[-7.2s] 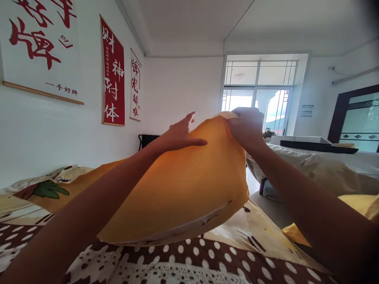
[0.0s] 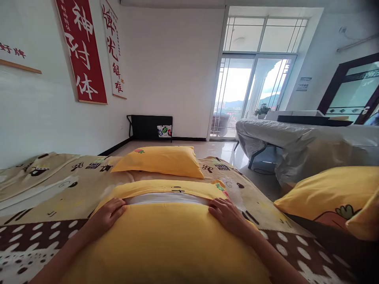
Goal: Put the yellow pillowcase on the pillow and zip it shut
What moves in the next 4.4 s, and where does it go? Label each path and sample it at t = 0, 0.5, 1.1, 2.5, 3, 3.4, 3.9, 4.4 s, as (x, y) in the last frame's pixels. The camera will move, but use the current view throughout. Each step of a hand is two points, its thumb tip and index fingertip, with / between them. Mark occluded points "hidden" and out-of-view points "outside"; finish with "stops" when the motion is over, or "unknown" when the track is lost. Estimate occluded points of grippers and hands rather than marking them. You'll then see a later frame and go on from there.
pillow in yellow zippered pillowcase: (166, 235) (167, 221) (166, 223) (161, 230) (169, 227) (163, 205) (160, 206) (152, 214)
left hand: (128, 205)/(129, 208) (126, 160)/(120, 170) (132, 167)/(118, 178) (128, 194)/(122, 209) (151, 188)/(144, 195) (223, 199)/(216, 200) (206, 210)/(208, 210) (212, 211)/(215, 208)
right hand: (207, 206)/(208, 207) (209, 174)/(217, 181) (207, 173)/(216, 177) (199, 200)/(200, 211) (209, 201)/(210, 207) unknown

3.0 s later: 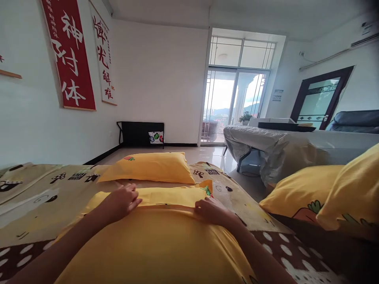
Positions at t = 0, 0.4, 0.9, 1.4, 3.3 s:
pillow in yellow zippered pillowcase: (159, 238) (152, 214) (150, 216) (142, 226) (139, 235)
left hand: (140, 197)/(132, 205) (210, 203)/(204, 205) (196, 216)/(199, 216) (202, 217)/(205, 214) (183, 245)/(186, 238)

